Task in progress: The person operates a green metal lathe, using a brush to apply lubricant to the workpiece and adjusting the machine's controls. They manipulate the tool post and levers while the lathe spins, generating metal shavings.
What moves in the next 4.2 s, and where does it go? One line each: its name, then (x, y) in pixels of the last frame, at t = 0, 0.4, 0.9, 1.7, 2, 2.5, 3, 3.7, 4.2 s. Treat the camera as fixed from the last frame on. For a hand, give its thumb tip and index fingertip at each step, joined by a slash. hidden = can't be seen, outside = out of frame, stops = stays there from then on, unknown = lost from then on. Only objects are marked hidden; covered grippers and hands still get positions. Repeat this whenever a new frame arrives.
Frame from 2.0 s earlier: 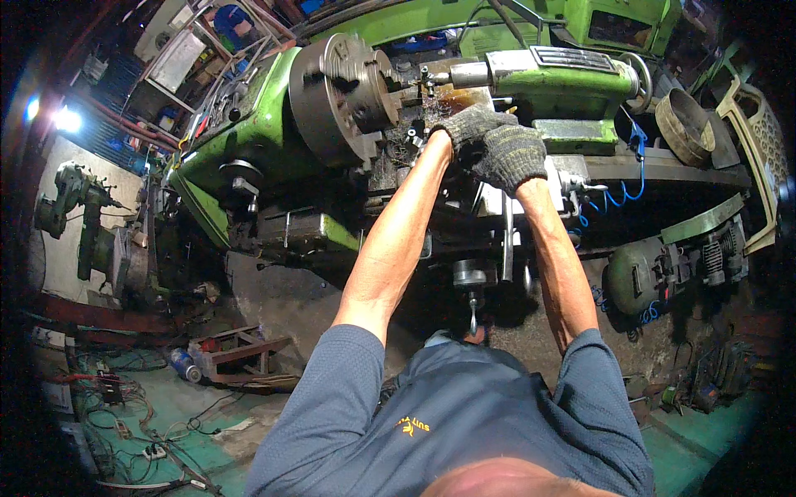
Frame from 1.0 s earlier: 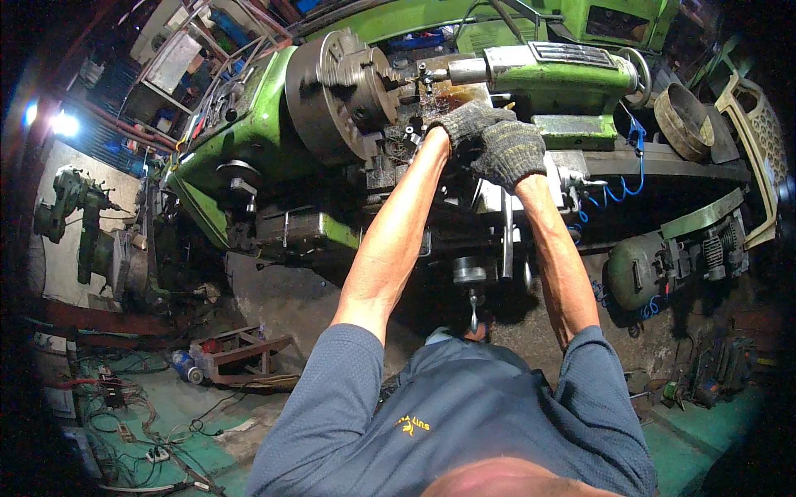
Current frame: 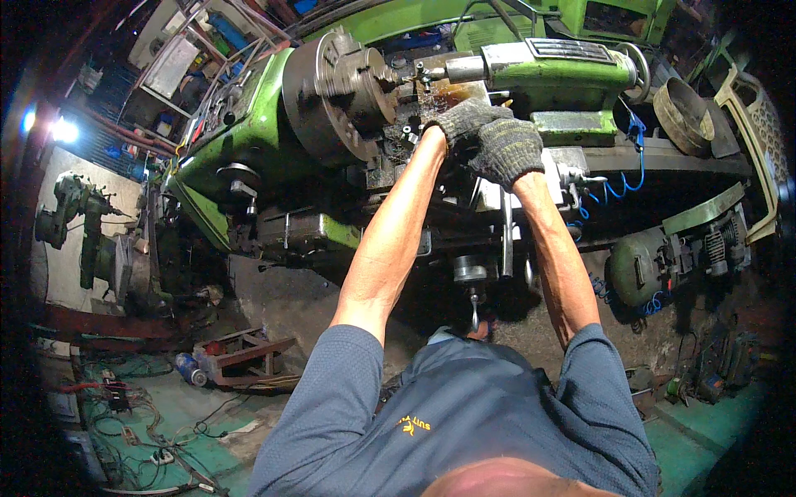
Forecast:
left hand: (501, 125)/(508, 124) (499, 124)/(506, 122) (494, 120)/(500, 117) (502, 123)/(509, 120) (499, 125)/(506, 121) (500, 121)/(504, 120) (499, 125)/(506, 122) (501, 121)/(507, 118) (501, 114)/(512, 102)

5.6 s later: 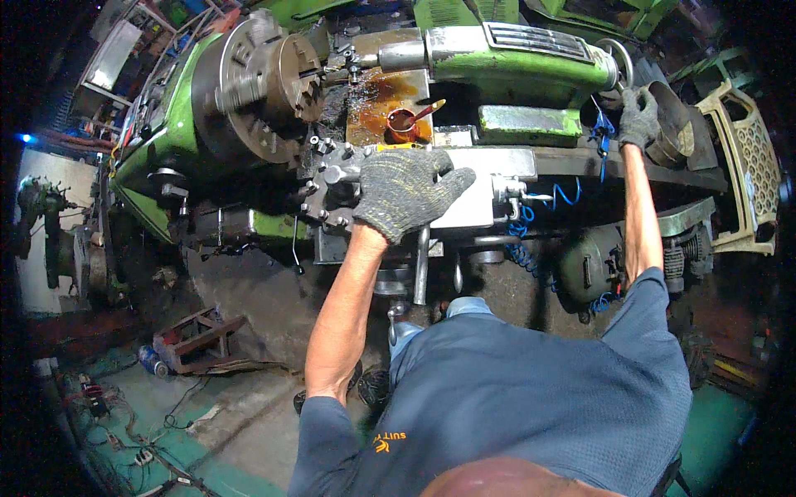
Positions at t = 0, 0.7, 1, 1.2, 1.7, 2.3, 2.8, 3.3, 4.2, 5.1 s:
blue air blow gun: (602, 128) (602, 128) (602, 128) (602, 128) (602, 128) (583, 128) (616, 145) (565, 113) (399, 65) (374, 66)
left hand: (471, 179)/(441, 180) (447, 194)/(452, 177) (449, 202)/(453, 178) (446, 206)/(451, 184) (419, 208)/(420, 187) (413, 163)/(414, 153) (409, 155)/(409, 153) (417, 155)/(408, 147) (414, 150)/(407, 141) (417, 153)/(408, 161)
right hand: (627, 89)/(642, 89) (624, 69)/(633, 74) (633, 73)/(641, 75) (633, 71)/(643, 75) (612, 103)/(617, 97) (578, 123)/(582, 121) (601, 145)/(599, 146) (550, 130)/(543, 128) (404, 86)/(394, 58) (379, 86)/(386, 75)

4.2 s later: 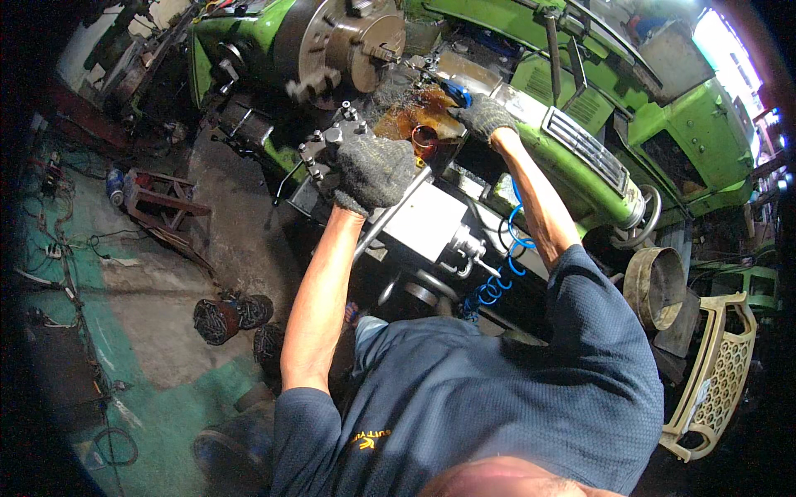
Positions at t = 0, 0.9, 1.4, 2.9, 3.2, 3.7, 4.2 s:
blue air blow gun: (456, 93) (439, 82) (445, 86) (623, 259) (609, 255) (602, 255) (602, 255)
left hand: (409, 160)/(409, 150) (408, 163)/(397, 165) (404, 166)/(397, 158) (399, 155)/(400, 151) (406, 157)/(405, 148) (285, 192)/(282, 181) (293, 209)/(291, 214)
right hand: (448, 112)/(458, 86) (430, 100)/(444, 95) (433, 104)/(448, 93) (607, 253)/(609, 263) (596, 255)/(604, 264) (586, 288)/(606, 298) (465, 334)/(487, 334)

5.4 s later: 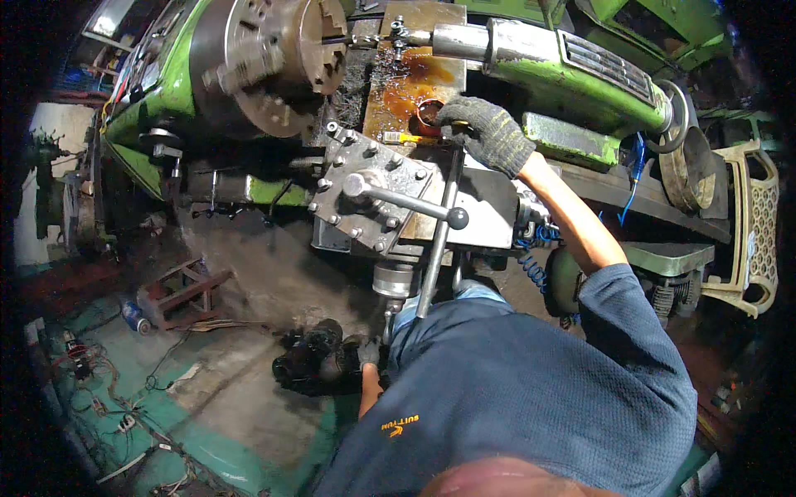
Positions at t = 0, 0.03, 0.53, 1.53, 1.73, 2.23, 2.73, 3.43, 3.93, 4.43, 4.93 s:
red-handled oil brush: (449, 123) (447, 121) (454, 124) (423, 49) (458, 100) (464, 104) stops
green lathe tailstock with handwheel: (582, 84) (582, 84) (582, 84) (582, 84) (582, 84) (582, 84) (571, 104) (591, 108) (574, 93) (577, 81) (577, 81)
left hand: (376, 342)/(374, 335) (377, 345)/(376, 339) (343, 310)/(349, 310) (334, 317)/(337, 321) (322, 292)/(323, 288) (295, 241)/(280, 224) (390, 192)/(374, 164) (387, 219)/(375, 193) (389, 204)/(380, 174) (330, 288)/(312, 275) (374, 380)/(372, 378)
right hand: (450, 129)/(444, 116) (451, 129)/(444, 116) (462, 127)/(458, 117) (432, 48)/(438, 40) (466, 91)/(467, 83) (533, 126)/(541, 107) (616, 147)/(618, 143) (619, 144)/(621, 146) (614, 148)/(617, 152) (527, 153)/(516, 139) (411, 191)/(452, 183)

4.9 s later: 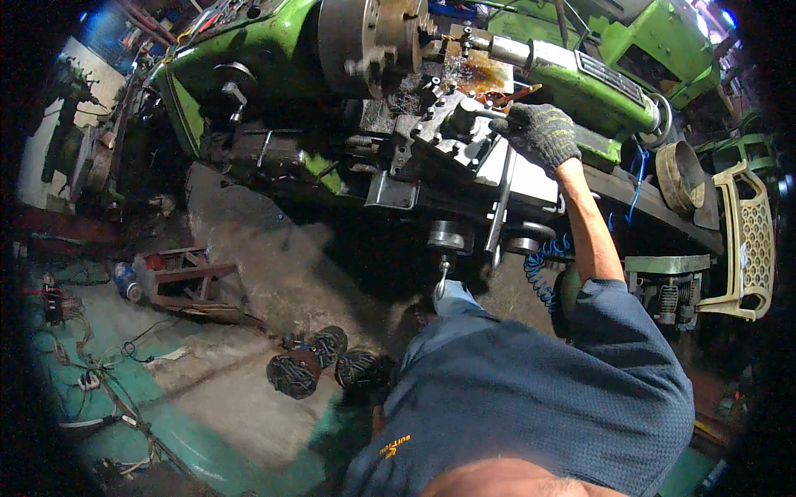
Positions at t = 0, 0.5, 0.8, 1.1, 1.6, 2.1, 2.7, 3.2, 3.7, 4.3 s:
left hand: (386, 378)/(382, 378) (333, 327)/(330, 326) (308, 229)/(308, 231) (256, 51)/(255, 45) outside (270, 1)/outside (273, 4)/outside (271, 3)/outside (271, 4)/outside outside
right hand: (498, 126)/(523, 128) (493, 128)/(521, 131) (498, 129)/(521, 129) (518, 110)/(538, 139) (512, 120)/(529, 146) (506, 128)/(517, 143) (505, 122)/(517, 144) stops

